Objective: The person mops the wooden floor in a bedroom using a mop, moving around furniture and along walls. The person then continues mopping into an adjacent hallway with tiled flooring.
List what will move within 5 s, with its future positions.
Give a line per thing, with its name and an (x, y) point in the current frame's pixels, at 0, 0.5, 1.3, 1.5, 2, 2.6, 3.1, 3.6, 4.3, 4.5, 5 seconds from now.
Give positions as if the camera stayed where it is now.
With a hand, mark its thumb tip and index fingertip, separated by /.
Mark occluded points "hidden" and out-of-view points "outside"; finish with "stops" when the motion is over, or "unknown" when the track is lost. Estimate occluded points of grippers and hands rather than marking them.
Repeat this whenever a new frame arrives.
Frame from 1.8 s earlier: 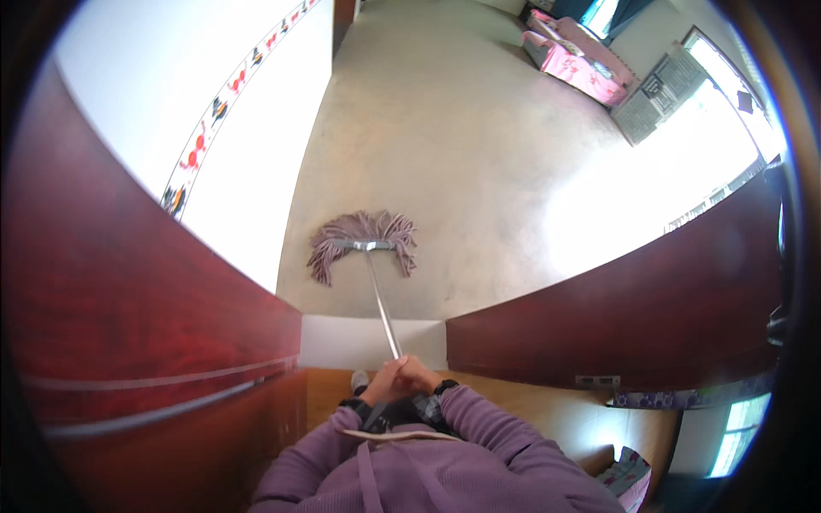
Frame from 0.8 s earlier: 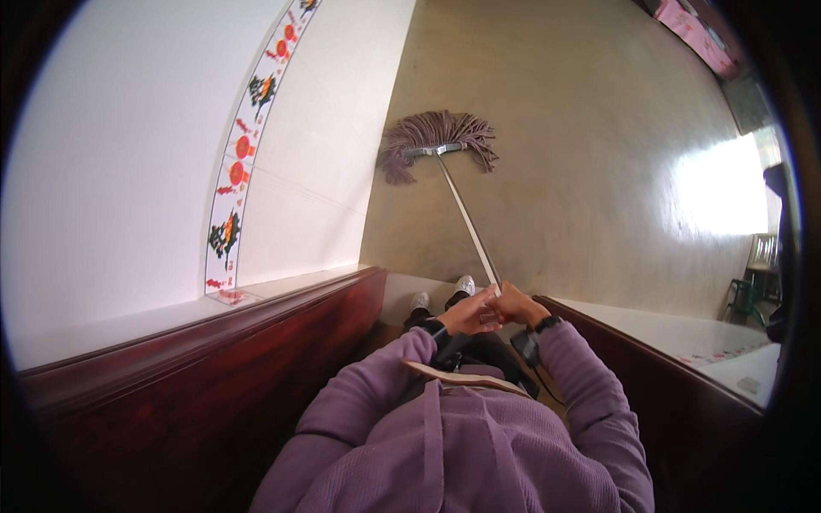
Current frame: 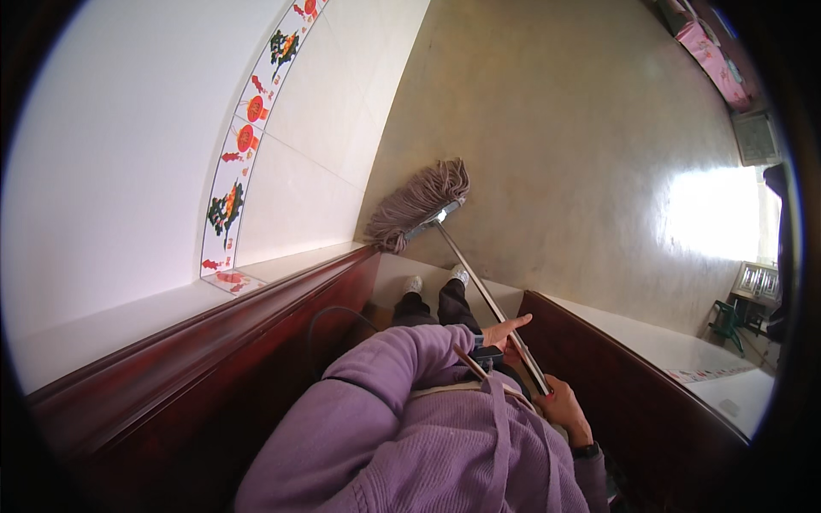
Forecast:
string mop with metal handle: (435, 219) (418, 171) (395, 224) (407, 223) (492, 228) (506, 138) (501, 97) (467, 66) (456, 49) (462, 44) (475, 49)
left hand: (530, 314)/(527, 344) (488, 262)/(498, 282) (499, 326)/(501, 334) (502, 341)/(504, 352) (523, 372)/(519, 380) (528, 265)/(529, 269) (380, 134)/(385, 135) (302, 129)/(312, 141) (305, 148)/(313, 153) (303, 147)/(312, 153) (379, 131)/(386, 137)
right hand: (536, 397)/(542, 384) (510, 330)/(509, 318) (522, 379)/(512, 347) (517, 388)/(515, 359) (521, 419)/(523, 407) (530, 280)/(530, 280) (515, 206)/(520, 209) (512, 176)/(517, 179) (500, 138)/(506, 141) (497, 144)/(504, 147) (529, 173)/(529, 172)

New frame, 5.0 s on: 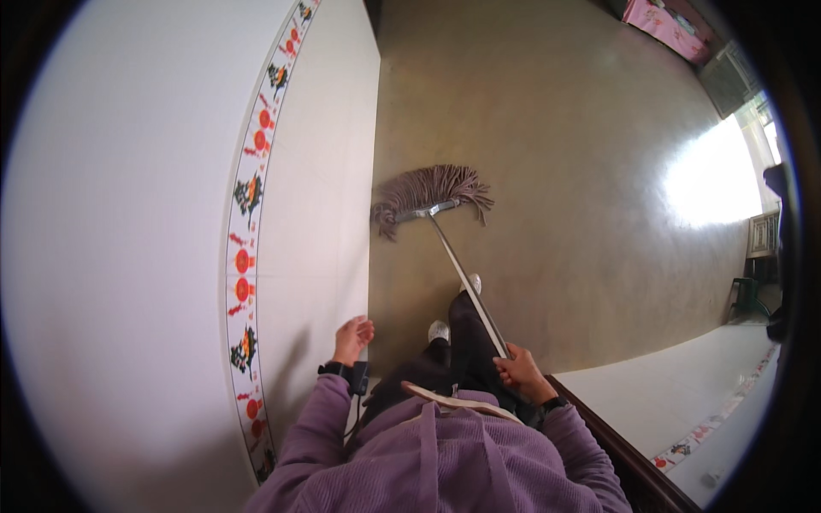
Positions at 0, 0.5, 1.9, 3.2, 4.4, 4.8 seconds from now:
string mop with metal handle: (430, 212) (438, 114) (430, 156) (396, 50) (472, 199) (510, 221)
left hand: (355, 317)/(364, 317) (394, 263)/(402, 265) (474, 268)/(471, 281) (388, 124)/(398, 126) (493, 314)/(479, 338) (502, 325)/(480, 350)
right hand: (497, 359)/(498, 354) (491, 222)/(494, 224) (470, 299)/(470, 309) (414, 103)/(414, 108) (483, 357)/(480, 367) (485, 371)/(479, 379)

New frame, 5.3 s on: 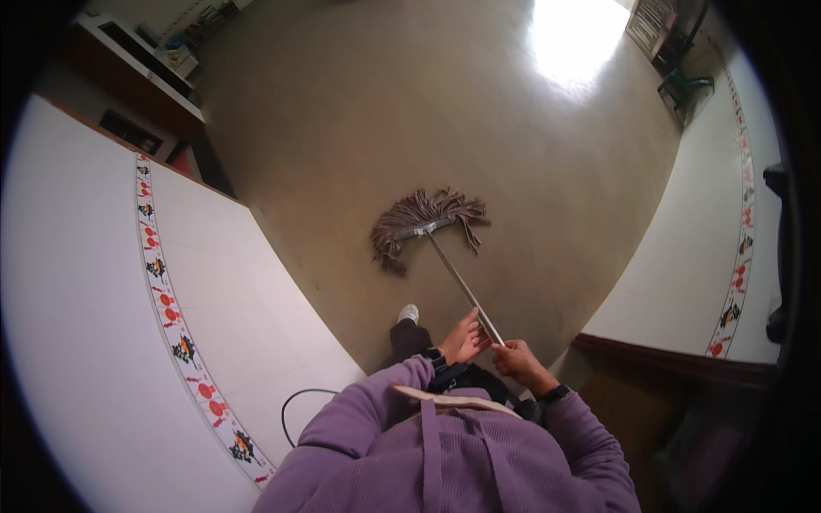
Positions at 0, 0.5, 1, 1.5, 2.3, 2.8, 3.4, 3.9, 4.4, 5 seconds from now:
string mop with metal handle: (426, 230) (377, 162) (367, 115) (376, 83) (342, 61) (307, 72) (325, 124) (325, 152) (274, 132) (253, 158)
left hand: (475, 310)/(488, 322) (411, 234)/(421, 240) (382, 191)/(387, 193) (404, 134)/(405, 141) (376, 86)/(380, 94) (366, 97)/(376, 104) (412, 145)/(424, 163) (421, 153)/(429, 173) (336, 144)/(345, 153) (327, 176)/(336, 178)
right hand: (494, 346)/(496, 355) (415, 238)/(409, 246) (383, 197)/(380, 208) (400, 144)/(394, 154) (377, 97)/(371, 114) (356, 91)/(344, 95) (406, 161)/(405, 159) (416, 174)/(415, 175) (322, 153)/(318, 152) (304, 162)/(306, 164)

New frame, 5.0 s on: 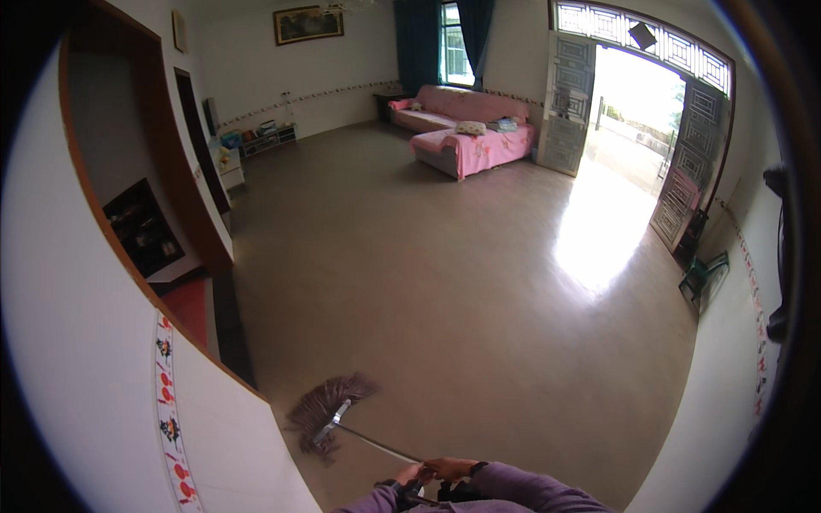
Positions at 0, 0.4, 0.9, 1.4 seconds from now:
string mop with metal handle: (333, 422) (402, 438) (526, 423) (572, 355)
left hand: (422, 460)/(433, 466) (500, 491)/(506, 495) (563, 505)/(563, 511) (561, 428)/(559, 424)
right hand: (430, 478)/(424, 473) (514, 504)/(510, 496) outside/(573, 509) (560, 412)/(559, 415)

